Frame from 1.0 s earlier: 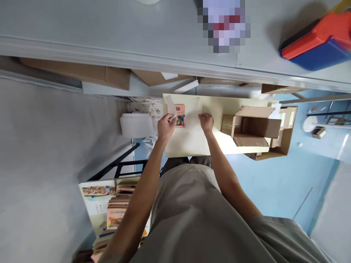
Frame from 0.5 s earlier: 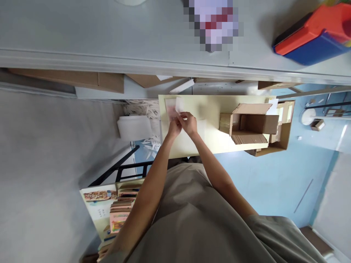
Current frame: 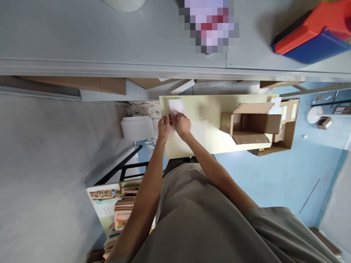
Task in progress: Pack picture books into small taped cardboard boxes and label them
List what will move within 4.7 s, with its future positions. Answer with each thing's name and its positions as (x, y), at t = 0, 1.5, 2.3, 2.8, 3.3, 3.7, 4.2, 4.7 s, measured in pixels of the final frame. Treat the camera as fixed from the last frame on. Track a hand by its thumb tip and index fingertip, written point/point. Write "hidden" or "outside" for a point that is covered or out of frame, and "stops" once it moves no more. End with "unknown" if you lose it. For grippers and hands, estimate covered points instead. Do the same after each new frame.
small pink picture book: (176, 110) (240, 125) (214, 126) (214, 126) (214, 126) (214, 126) (214, 126) hidden
translucent white wrapping sleeve: (176, 107) (240, 126) (217, 129) (217, 129) (217, 129) (217, 129) (217, 129) hidden
small cardboard box: (250, 124) (250, 124) (254, 124) (240, 132) (225, 142) (227, 134) (221, 130) (222, 131)
left hand: (167, 113)/(173, 117) (240, 129)/(243, 126) (229, 131)/(228, 137) (216, 142)/(216, 146) (206, 156)/(207, 154) (209, 144)/(206, 139) (206, 135)/(198, 121) (203, 134)/(201, 116)
right hand: (174, 116)/(175, 118) (254, 123)/(247, 124) (276, 120)/(271, 123) (259, 125)/(255, 127) (242, 131)/(240, 132) (240, 132)/(237, 131) (236, 128)/(236, 116) (235, 132)/(239, 112)

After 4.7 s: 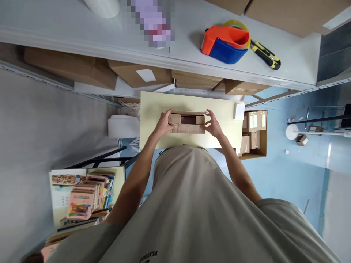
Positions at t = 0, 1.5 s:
left hand: (175, 127)/(173, 110) (208, 72)/(212, 68)
right hand: (202, 127)/(205, 109) (214, 57)/(220, 48)

